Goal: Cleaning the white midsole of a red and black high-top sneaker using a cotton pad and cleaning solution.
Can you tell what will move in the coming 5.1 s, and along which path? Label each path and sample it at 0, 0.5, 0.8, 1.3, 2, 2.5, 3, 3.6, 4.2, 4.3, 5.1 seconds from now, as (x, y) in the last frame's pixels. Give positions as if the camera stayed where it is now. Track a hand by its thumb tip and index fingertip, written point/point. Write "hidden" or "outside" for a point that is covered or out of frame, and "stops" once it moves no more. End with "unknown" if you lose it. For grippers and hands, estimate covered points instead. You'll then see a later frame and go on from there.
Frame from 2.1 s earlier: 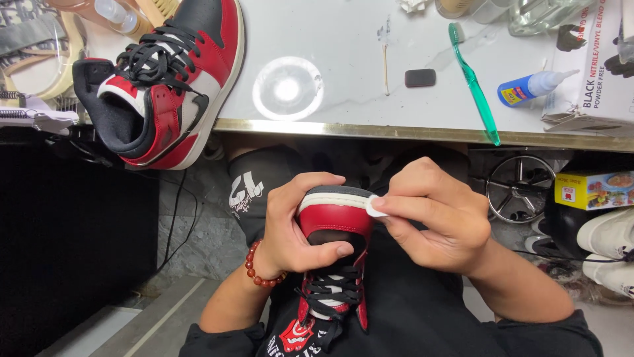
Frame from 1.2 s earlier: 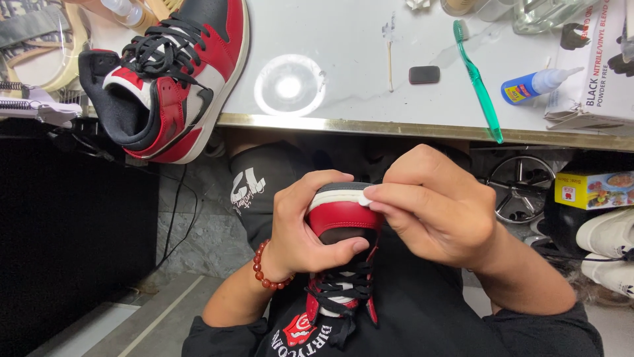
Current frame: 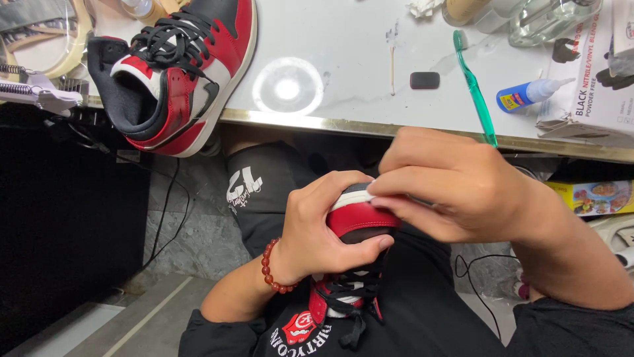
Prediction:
red and black high-top sneaker: (353, 253) (355, 261) (353, 265) (351, 267) (320, 262) (307, 250) (327, 252) (317, 246) (325, 251) (328, 251) (373, 233)
white cotton pad: (371, 190) (371, 196) (399, 221) (368, 231) (355, 230) (342, 218) (301, 175) (324, 185) (331, 176) (347, 162) (396, 166)
left hand: (383, 240)/(369, 182) (382, 245)/(366, 188) (371, 264)/(362, 207) (368, 273)/(362, 213) (295, 286)/(297, 211) (261, 259)/(268, 201) (292, 252)/(291, 186) (251, 227)/(267, 172) (273, 237)/(286, 181) (273, 240)/(287, 182) (324, 234)/(355, 154)
right hand: (384, 197)/(380, 184) (386, 208)/(376, 196) (403, 230)/(400, 215) (379, 230)/(373, 221) (360, 231)/(359, 226) (343, 222)/(343, 212) (314, 192)/(305, 174) (335, 188)/(331, 177) (336, 186)/(334, 176) (352, 172)/(348, 159) (408, 164)/(394, 148)

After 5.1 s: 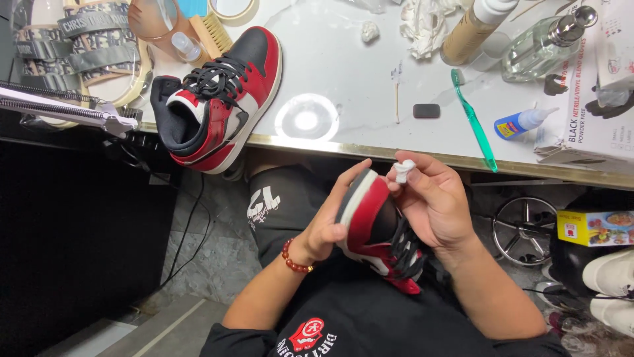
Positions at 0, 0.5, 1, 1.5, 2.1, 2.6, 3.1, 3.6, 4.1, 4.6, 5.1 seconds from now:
red and black high-top sneaker: (381, 230) (336, 213) (346, 136) (340, 124) (337, 117) (333, 119) (328, 125) (321, 137) (318, 144) (310, 151) (306, 145)
white cotton pad: (402, 172) (438, 210) (411, 155) (403, 227) (401, 211) (408, 201) (390, 216) (371, 230) (375, 204) (353, 208) (345, 187)
left hand: (336, 222)/(365, 159) (322, 273)/(267, 173) (382, 204)/(318, 196) (398, 206)/(386, 181) (400, 202)/(392, 175) (396, 198)/(383, 177) (391, 211)/(370, 186) (385, 221)/(357, 206) (376, 225)/(345, 217) (358, 237)/(333, 214) (350, 233)/(329, 210)
right hand: (413, 169)/(401, 156) (433, 212)/(436, 199) (411, 163)/(412, 145) (407, 237)/(417, 224) (403, 210)/(408, 201) (409, 202)/(415, 194) (386, 218)/(391, 212) (369, 233)/(375, 218) (383, 203)/(382, 191) (357, 214)/(357, 198) (353, 182)/(350, 169)

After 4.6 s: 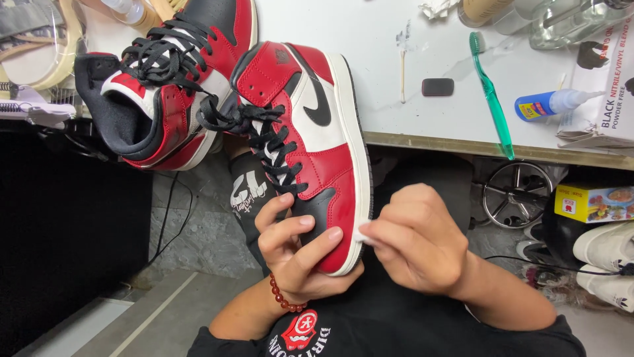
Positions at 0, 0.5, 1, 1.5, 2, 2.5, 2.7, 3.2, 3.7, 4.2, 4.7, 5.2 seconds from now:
red and black high-top sneaker: (305, 151) (299, 140) (289, 129) (280, 119) (280, 117) (281, 117) (282, 118) (273, 122) (271, 125) (267, 126) (267, 128) (266, 132)
white cotton pad: (363, 232) (352, 202) (328, 199) (315, 179) (308, 175) (312, 152) (312, 150) (310, 122) (308, 118) (319, 62) (310, 98) (315, 69)
left hand: (362, 250)/(338, 236) (351, 242)/(331, 228) (330, 236)/(305, 222) (305, 226)/(298, 195) (303, 221)/(290, 196) (301, 218)/(298, 195) (300, 220)/(296, 196) (293, 221)/(296, 195) (282, 226)/(287, 195) (278, 230)/(283, 199) (278, 231)/(282, 200) (280, 231)/(282, 205)
right hand: (366, 236)/(369, 224) (360, 193)/(360, 184) (338, 204)/(330, 189) (325, 180)/(318, 163) (317, 187)/(306, 170) (321, 149)/(316, 132) (318, 157)/(314, 142) (320, 121)/(315, 105) (318, 124)/(313, 108) (324, 67)/(325, 59) (313, 101)/(316, 91) (320, 72)/(323, 64)

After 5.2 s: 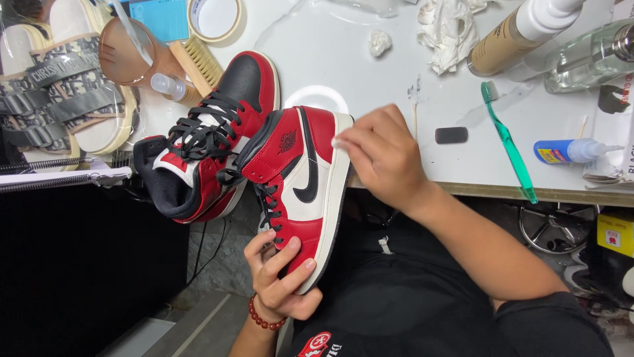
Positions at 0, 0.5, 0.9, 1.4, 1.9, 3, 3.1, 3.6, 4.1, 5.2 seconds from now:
red and black high-top sneaker: (295, 190) (321, 200) (336, 254) (350, 302) (366, 349) outside outside outside outside (309, 353)
white cotton pad: (337, 143) (386, 99) (396, 186) (407, 261) (393, 304) (372, 344) (372, 344) (354, 352) (367, 341) (339, 298)
left hand: (311, 280)/(313, 261) (344, 279)/(274, 269) (354, 298)/(331, 244) (354, 343)/(318, 295) (318, 354)/(333, 240) outside/(377, 337) outside/(375, 331) outside/(378, 306) outside/(371, 295) outside/(357, 293)
right hand: (342, 144)/(344, 139) (383, 106)/(374, 105) (406, 185)/(393, 182) (408, 268)/(410, 263) (394, 300)/(393, 297) (374, 343)/(371, 344) (375, 341)/(374, 343) (371, 354)/(364, 353) (378, 340)/(366, 342) (354, 301)/(339, 309)

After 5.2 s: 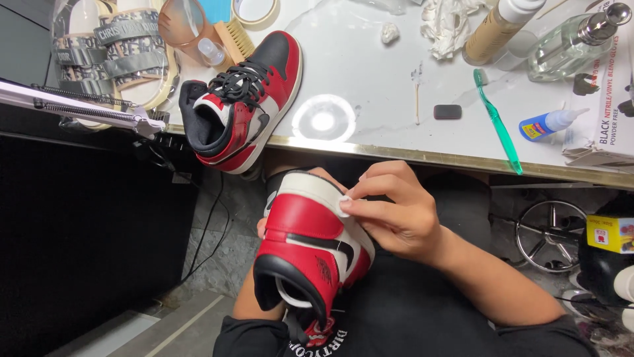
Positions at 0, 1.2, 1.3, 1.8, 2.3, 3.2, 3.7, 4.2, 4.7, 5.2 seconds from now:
red and black high-top sneaker: (312, 248) (272, 183) (275, 185) (310, 120) (352, 78) (353, 90) stops
white cotton pad: (343, 205) (346, 233) (350, 223) (421, 202) (431, 196) (406, 209) (401, 212) (399, 230) (399, 223) (406, 234)
left hand: (302, 263)/(358, 212) (265, 207)/(288, 190) (262, 167)/(290, 151) (276, 70)/(306, 61) (307, 18)/(330, 9) (398, 218)/(399, 209) (401, 217)/(399, 210) (403, 236)/(396, 231) (399, 233)/(397, 224) (406, 232)/(412, 223)
right hand: (355, 216)/(343, 206) (357, 241)/(348, 232) (359, 230)/(352, 221) (429, 204)/(436, 199) (439, 199)/(441, 188) (416, 235)/(412, 206) (425, 252)/(398, 211) (469, 237)/(411, 236) (467, 213)/(410, 222) (456, 261)/(406, 236)

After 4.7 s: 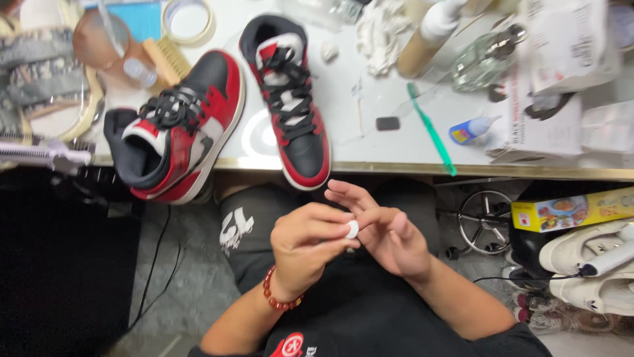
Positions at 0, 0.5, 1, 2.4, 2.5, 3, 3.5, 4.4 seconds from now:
white cotton pad: (352, 229) (360, 240) (364, 247) (349, 241) (348, 236) (355, 224) (355, 239) (358, 246)
left hand: (353, 239)/(349, 231) (359, 237)/(364, 228) (370, 250)/(372, 247) (355, 247)/(352, 232) (354, 245)/(349, 229) (353, 237)/(351, 220) (356, 237)/(359, 226) (362, 254)/(359, 238)
right hand: (412, 211)/(360, 228) (405, 262)/(360, 241) (387, 274)/(379, 261) (405, 227)/(397, 235) (403, 227)/(395, 236) (386, 233)/(376, 233) (366, 243)/(364, 237) (389, 252)/(381, 254)

